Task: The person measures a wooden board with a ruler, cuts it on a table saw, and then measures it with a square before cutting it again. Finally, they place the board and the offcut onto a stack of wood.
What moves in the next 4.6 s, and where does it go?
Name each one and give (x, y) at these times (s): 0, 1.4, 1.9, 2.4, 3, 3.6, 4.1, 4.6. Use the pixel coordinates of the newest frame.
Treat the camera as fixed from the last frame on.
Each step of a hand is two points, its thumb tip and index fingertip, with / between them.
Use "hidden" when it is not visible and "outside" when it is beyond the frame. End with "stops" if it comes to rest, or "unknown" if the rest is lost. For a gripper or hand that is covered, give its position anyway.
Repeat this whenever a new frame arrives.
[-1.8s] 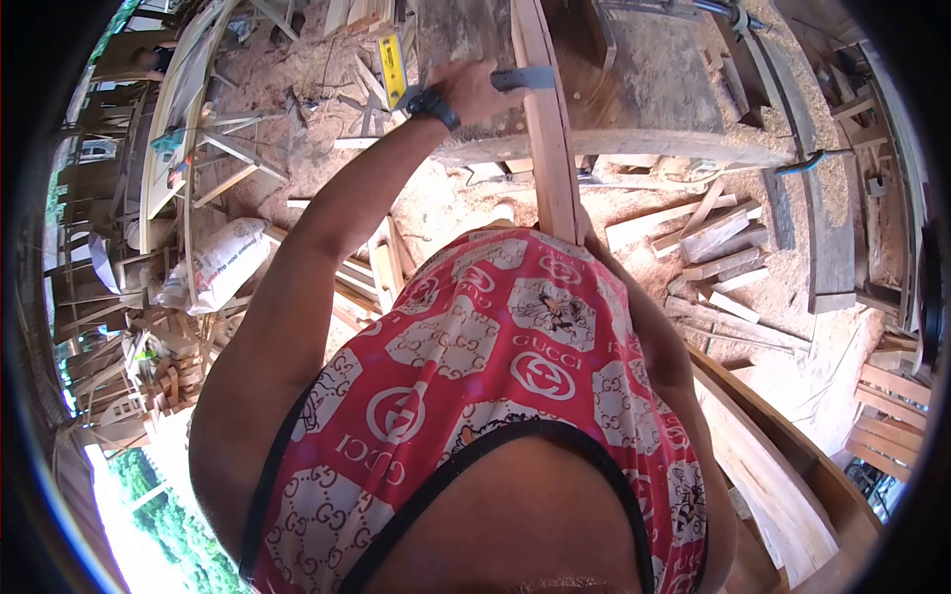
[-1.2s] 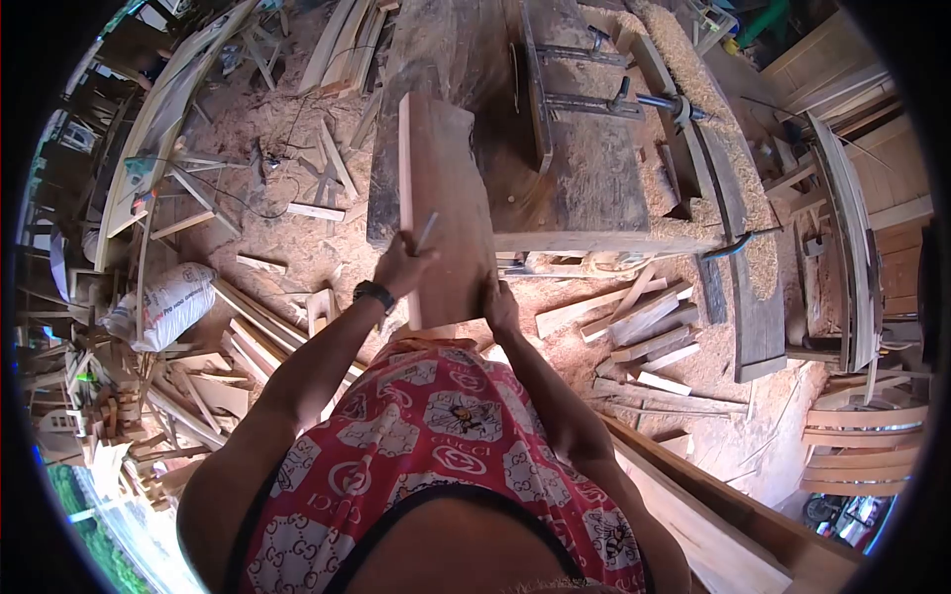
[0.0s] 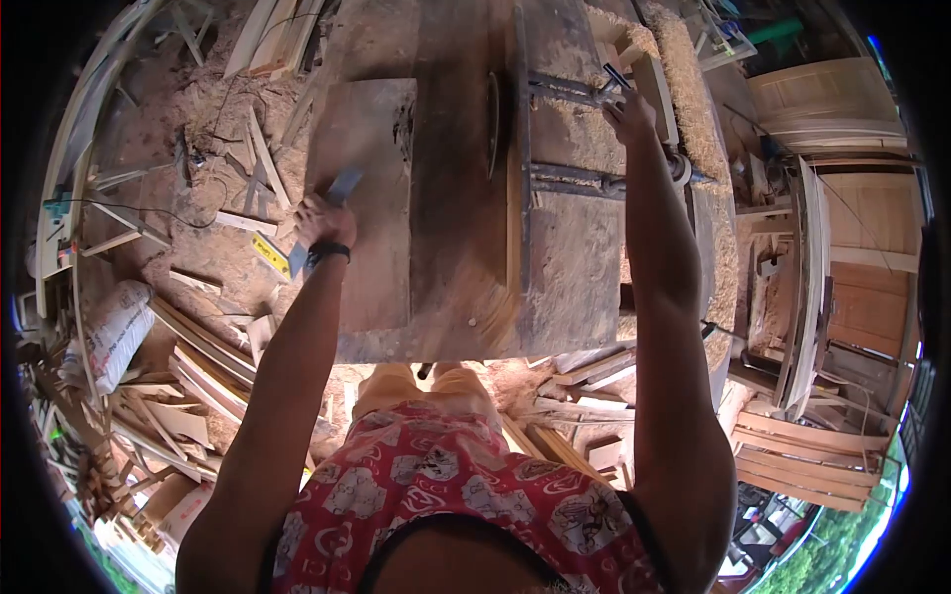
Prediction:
right hand: (622, 82)/(619, 84) (487, 17)/(485, 11) (463, 25)/(466, 20) (463, 13)/(471, 9) outside/(528, 8) (588, 66)/(596, 64) (610, 91)/(605, 60) (600, 60)/(609, 79)

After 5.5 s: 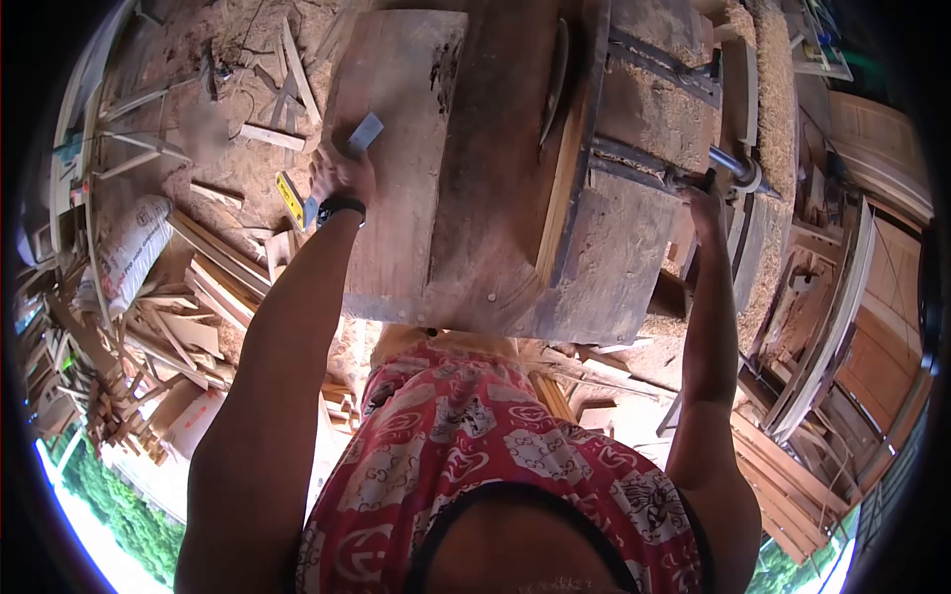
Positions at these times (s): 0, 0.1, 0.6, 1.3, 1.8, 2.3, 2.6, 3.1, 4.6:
wide wooden board: (394, 146) (394, 146) (394, 146) (394, 146) (394, 146) (394, 146) (394, 146) (394, 146) (401, 185)
try square with yellow handle: (312, 208) (312, 207) (313, 205) (313, 208) (313, 207) (313, 206) (313, 207) (311, 207) (312, 241)
left hand: (360, 145)/(329, 140) (361, 145)/(331, 138) (362, 142)/(331, 140) (361, 142)/(332, 142) (362, 143)/(333, 142) (360, 143)/(331, 140) (361, 144)/(331, 140) (360, 144)/(329, 139) (365, 187)/(325, 187)
right hand: (684, 186)/(688, 173) (683, 186)/(686, 172) (705, 188)/(694, 160) (474, 284)/(480, 286) (466, 288)/(474, 289) (547, 241)/(552, 250) (686, 194)/(693, 160) (686, 154)/(692, 144) (426, 303)/(451, 281)

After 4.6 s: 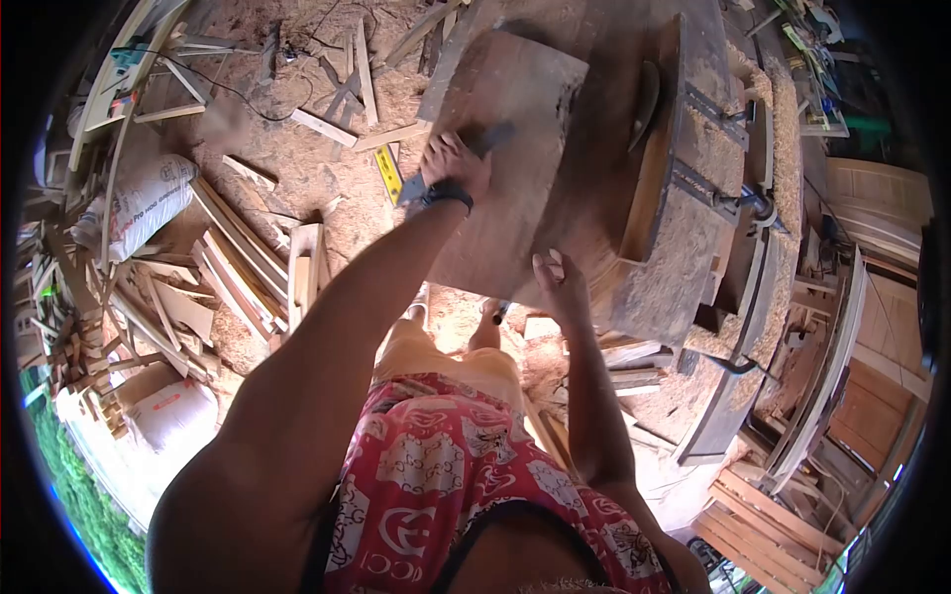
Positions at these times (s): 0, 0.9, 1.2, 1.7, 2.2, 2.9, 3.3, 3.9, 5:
wide wooden board: (502, 163) (542, 316) (578, 400) (552, 481) (522, 538) hidden hidden hidden (604, 473)
try square with yellow handle: (413, 184) (449, 321) (478, 397) (509, 455) (577, 457) (673, 232) (668, 248) (661, 264) (685, 256)
left hand: (488, 145)/(446, 134) (455, 364)/(471, 330) (491, 449)/(511, 428) (523, 514)/(542, 501) (570, 482)/(586, 486) (674, 315)/(683, 307) (713, 316)/(740, 293) (678, 298)/(690, 259) (705, 344)/(722, 299)
right hand: (534, 259)/(551, 249) (569, 406)/(553, 378) (568, 438)/(570, 414) (552, 492)/(559, 474) (523, 555)/(532, 531) unknown

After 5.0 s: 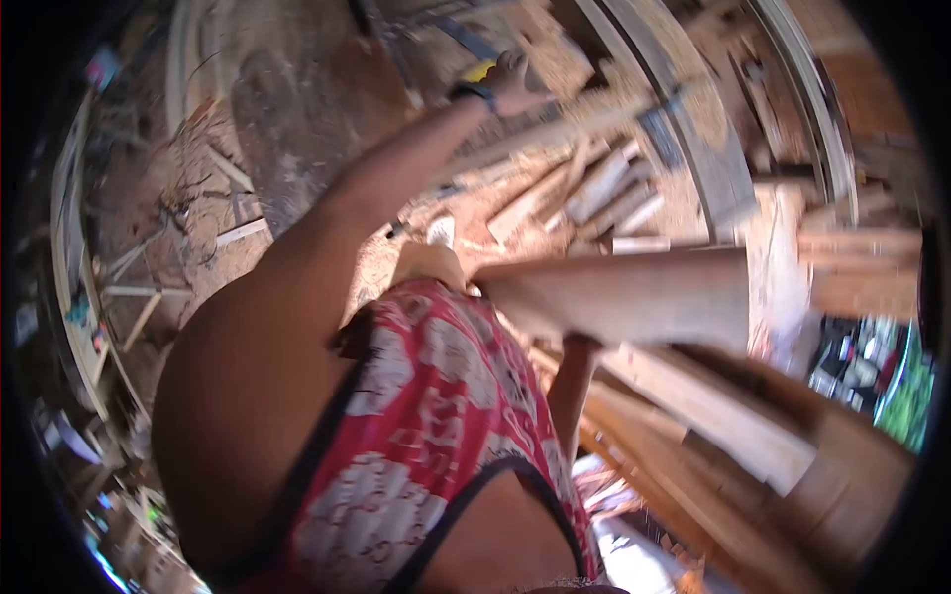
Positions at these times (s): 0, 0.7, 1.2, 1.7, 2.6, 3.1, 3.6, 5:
wide wooden board: (624, 297) (489, 278) (401, 190) (394, 137) (388, 89) (383, 76) (375, 61) (353, 23)
left hand: (547, 90)/(523, 47) (494, 284)/(535, 268) (405, 176)/(424, 154) (413, 153)/(394, 111) (403, 106)/(394, 82) (397, 92)/(389, 71) (388, 76)/(381, 53) (360, 11)/outside
right hand: (614, 322)/(603, 302) (621, 361)/(651, 318) (450, 304)/(462, 254) (436, 261)/(449, 198) (435, 205)/(444, 144) (425, 191)/(437, 132) (404, 162)/(426, 116) (374, 72)/(384, 54)

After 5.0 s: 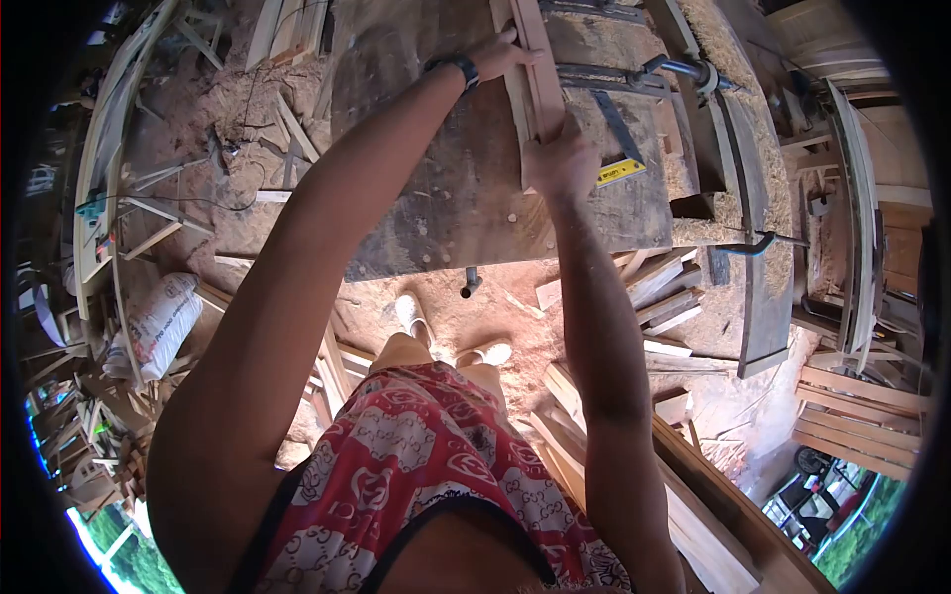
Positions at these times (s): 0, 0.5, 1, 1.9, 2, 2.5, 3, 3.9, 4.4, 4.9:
wide wooden board: (532, 62) (511, 49) (508, 26) outside outside outside outside outside (316, 152) (420, 267)
left hand: (541, 50)/(533, 29) (378, 82)/(345, 74) (360, 117)/(329, 123) (358, 118)/(328, 124) (358, 117)/(326, 123) (357, 118)/(327, 124) (358, 117)/(329, 124) (344, 116)/(329, 127) (316, 171)/(295, 104) (389, 263)/(386, 234)
right hand: (543, 139)/(559, 122) (531, 86)/(550, 78) (525, 55)/(547, 49) (508, 10)/(534, 4) (510, 9)/(534, 4) outside outside outside (374, 262)/(391, 221) (508, 390)/(524, 364)

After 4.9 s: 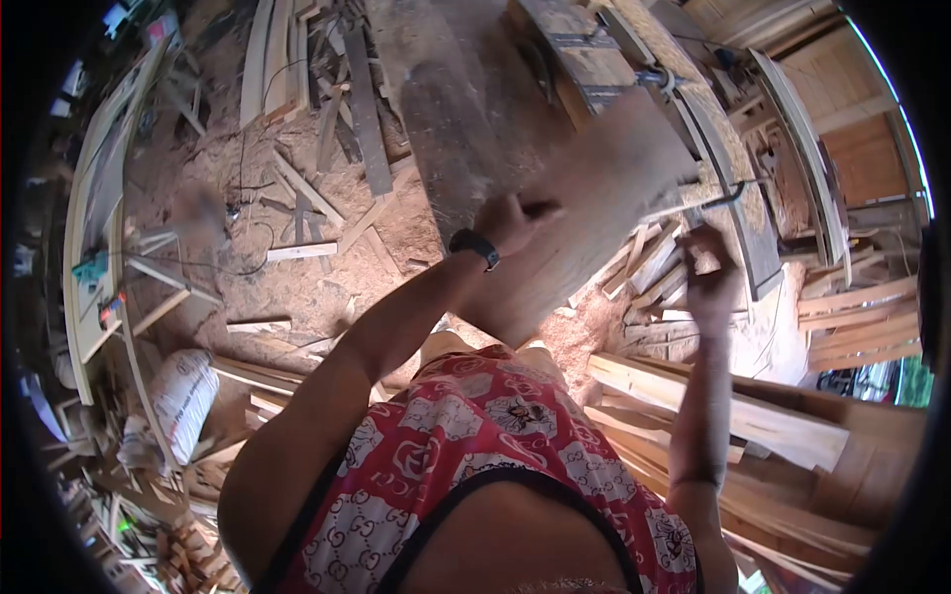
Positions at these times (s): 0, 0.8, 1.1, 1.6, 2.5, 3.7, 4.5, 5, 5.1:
wide wooden board: (576, 215) (589, 250) (583, 226) (576, 198) (566, 177) (553, 147) (545, 132) (539, 121) (538, 120)
left hand: (560, 212)/(532, 204) (572, 248)/(531, 225) (568, 222)/(538, 192) (563, 197)/(531, 171) (556, 175)/(524, 151) (544, 148)/(512, 125) (537, 130)/(508, 108) (530, 120)/(500, 100) (529, 118)/(499, 98)
right hand: (684, 250)/(690, 226) (635, 314)/(625, 306) (634, 284)/(623, 278) (629, 256)/(619, 253) (620, 235)/(609, 235) (589, 220)/(577, 240) (582, 200)/(573, 217) (577, 186)/(569, 204) (577, 185)/(569, 203)

